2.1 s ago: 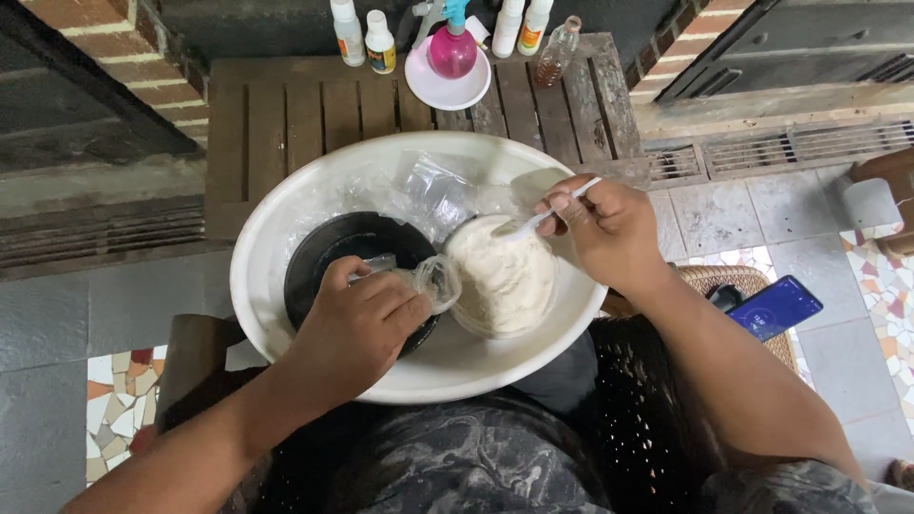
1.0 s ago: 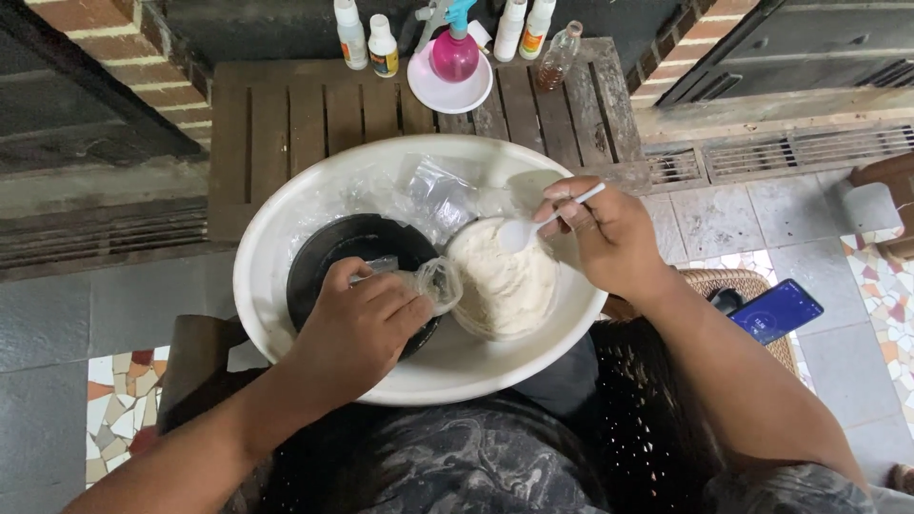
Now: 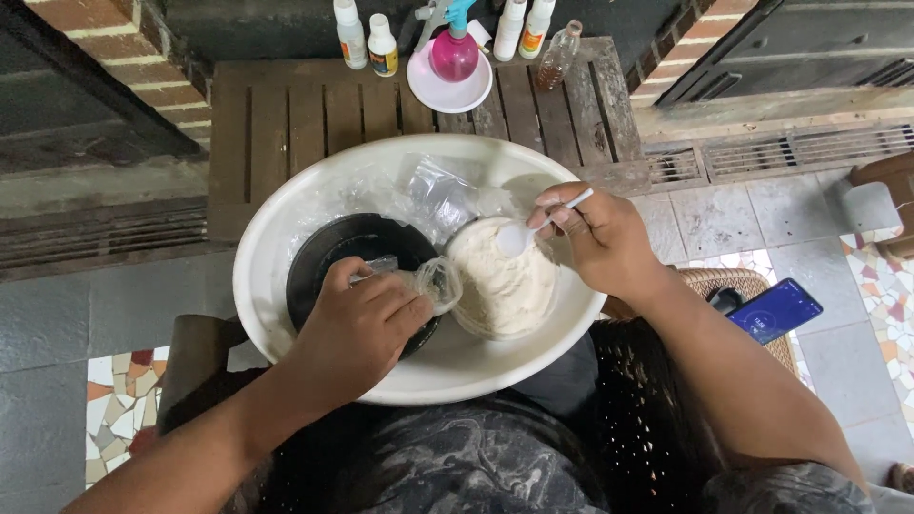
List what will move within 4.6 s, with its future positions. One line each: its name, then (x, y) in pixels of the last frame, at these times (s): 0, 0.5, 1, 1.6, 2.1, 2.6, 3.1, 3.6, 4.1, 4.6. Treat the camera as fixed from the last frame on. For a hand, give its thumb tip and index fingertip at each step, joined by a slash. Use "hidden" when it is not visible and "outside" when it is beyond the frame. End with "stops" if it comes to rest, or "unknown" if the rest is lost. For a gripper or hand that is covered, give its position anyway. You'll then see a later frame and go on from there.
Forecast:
white plastic spoon: (541, 224) (549, 219) (551, 229) (517, 274) (535, 229) (536, 226) (537, 225) (535, 225) (542, 221) (545, 221)
right hand: (558, 208)/(541, 202) (565, 200)/(546, 195) (577, 200)/(556, 195) (543, 270)/(505, 280) (552, 212)/(535, 208) (551, 209)/(535, 206) (551, 208)/(535, 204) (551, 207)/(534, 204) (559, 201)/(543, 197) (560, 200)/(543, 196)

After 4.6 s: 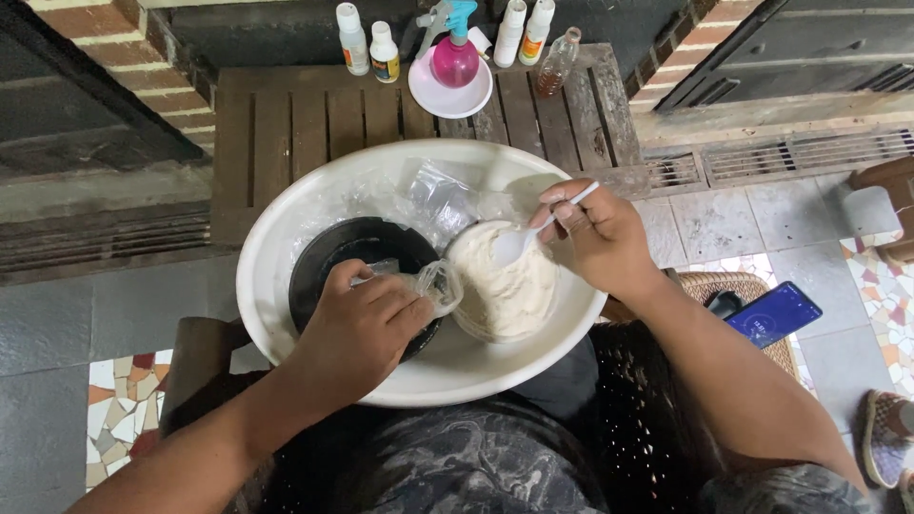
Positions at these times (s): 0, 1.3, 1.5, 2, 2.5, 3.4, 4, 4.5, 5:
white plastic spoon: (544, 224) (549, 227) (549, 227) (542, 231) (552, 224) (513, 248) (553, 222) stops
right hand: (559, 204)/(543, 200) (565, 211)/(543, 203) (563, 210)/(544, 204) (553, 215)/(536, 209) (581, 196)/(561, 190) (522, 236)/(508, 229) (564, 206)/(547, 200) (558, 209)/(542, 204) (563, 202)/(543, 199)

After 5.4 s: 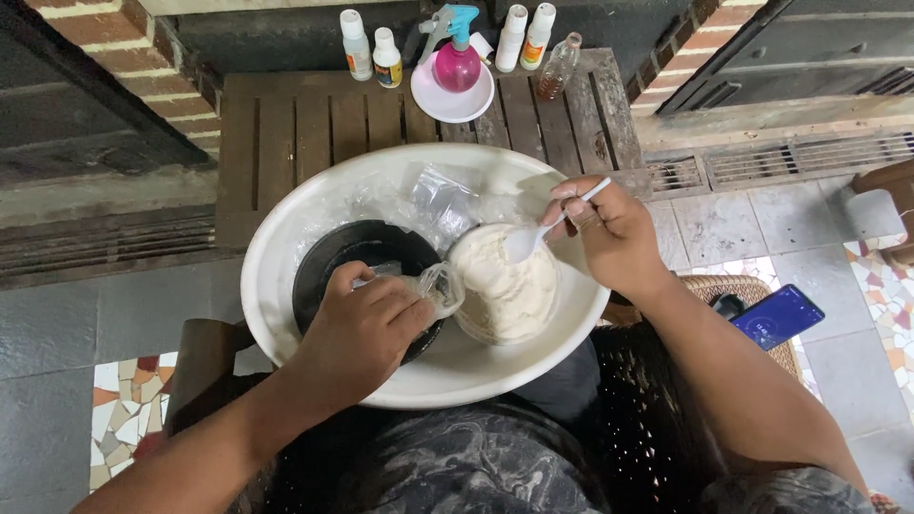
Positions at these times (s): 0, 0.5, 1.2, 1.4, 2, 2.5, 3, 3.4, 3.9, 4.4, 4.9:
white plastic spoon: (554, 221) (528, 255) (525, 231) (529, 228) (547, 221) (544, 224) (547, 224) (550, 223) (532, 248) (545, 229) (538, 224)
right hand: (571, 199)/(554, 196) (552, 235)/(533, 229) (538, 221)/(526, 216) (543, 213)/(530, 211) (565, 200)/(550, 194) (561, 204)/(544, 199) (562, 205)/(544, 197) (565, 202)/(548, 196) (558, 224)/(536, 219) (562, 217)/(543, 208) (547, 214)/(531, 207)

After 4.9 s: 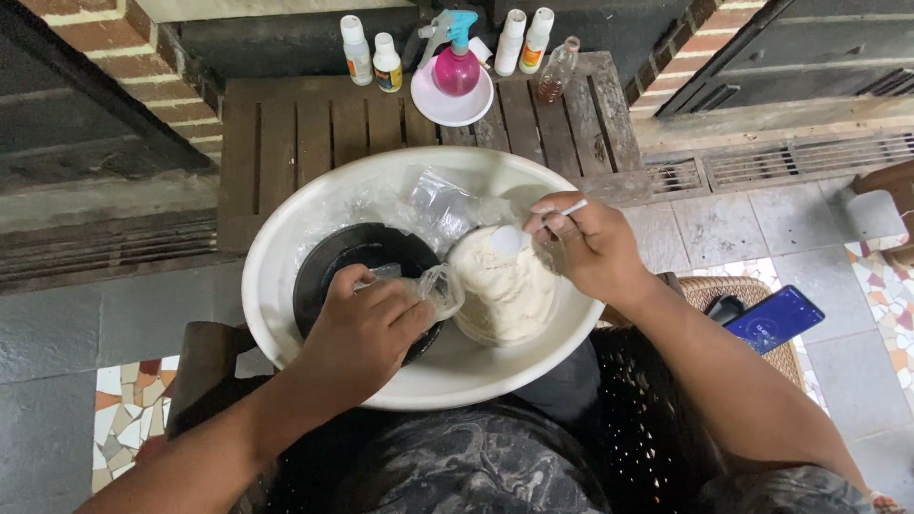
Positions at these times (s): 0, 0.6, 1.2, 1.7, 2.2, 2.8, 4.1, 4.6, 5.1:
white plastic spoon: (537, 226) (539, 227) (539, 227) (552, 221) (510, 272) (530, 230) (551, 236) (560, 235) (553, 236)
right hand: (546, 216)/(530, 208) (554, 207)/(537, 203) (553, 210)/(537, 206) (572, 198)/(553, 195) (526, 263)/(518, 289) (536, 219)/(525, 216) (545, 228)/(530, 216) (562, 216)/(546, 202) (548, 231)/(533, 221)

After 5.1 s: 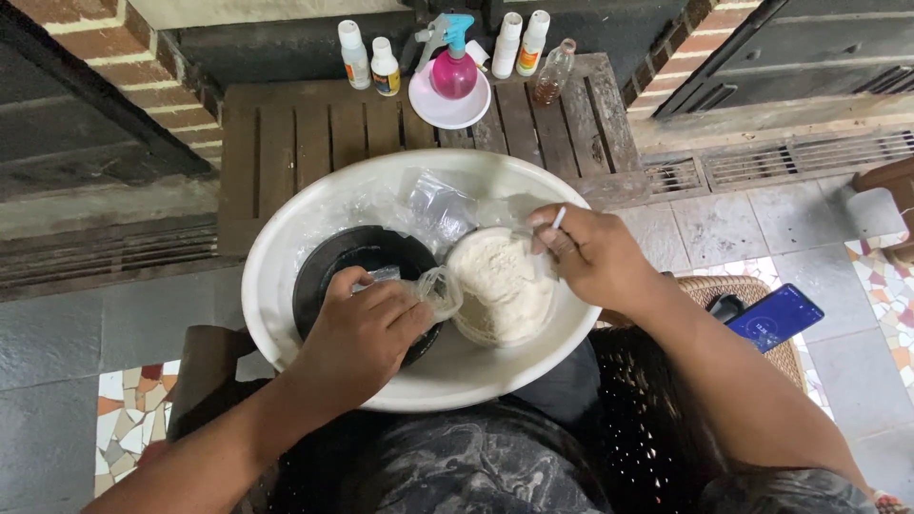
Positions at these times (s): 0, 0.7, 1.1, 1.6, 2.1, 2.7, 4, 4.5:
white plastic spoon: (550, 237) (552, 236) (551, 235) (551, 235) (557, 232) (527, 257) (542, 233) (538, 236)
right hand: (545, 232)/(530, 223) (562, 216)/(546, 208) (561, 215)/(544, 207) (560, 216)/(542, 208) (572, 206)/(554, 199) (548, 234)/(532, 223) (554, 215)/(538, 208) (549, 219)/(533, 212)

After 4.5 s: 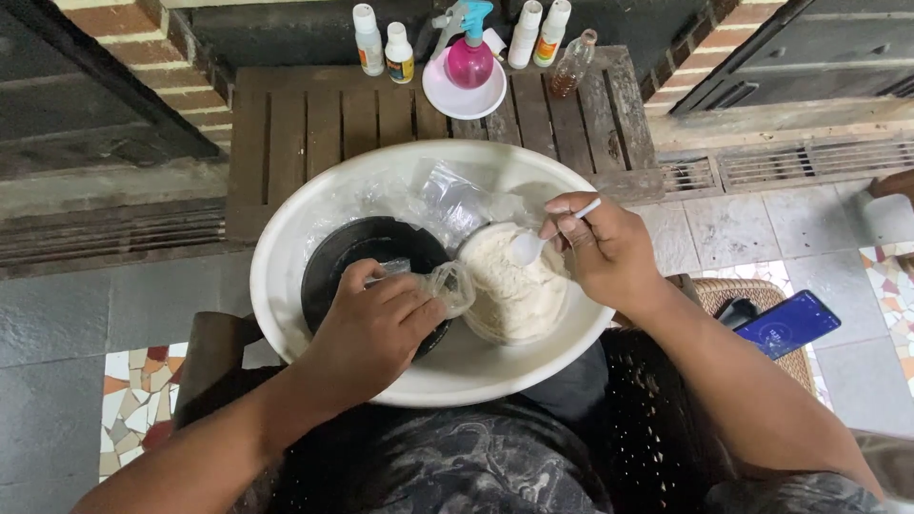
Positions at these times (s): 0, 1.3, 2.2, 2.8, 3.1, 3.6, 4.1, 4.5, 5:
white plastic spoon: (554, 233) (568, 236) (561, 229) (551, 233) (564, 226) (567, 224) (543, 258) (508, 296) (569, 236)
right hand: (567, 216)/(550, 208) (585, 219)/(564, 210) (578, 212)/(559, 204) (562, 217)/(545, 211) (581, 205)/(563, 199) (585, 201)/(567, 194) (562, 238)/(542, 234) (525, 292)/(497, 296) (587, 227)/(567, 216)

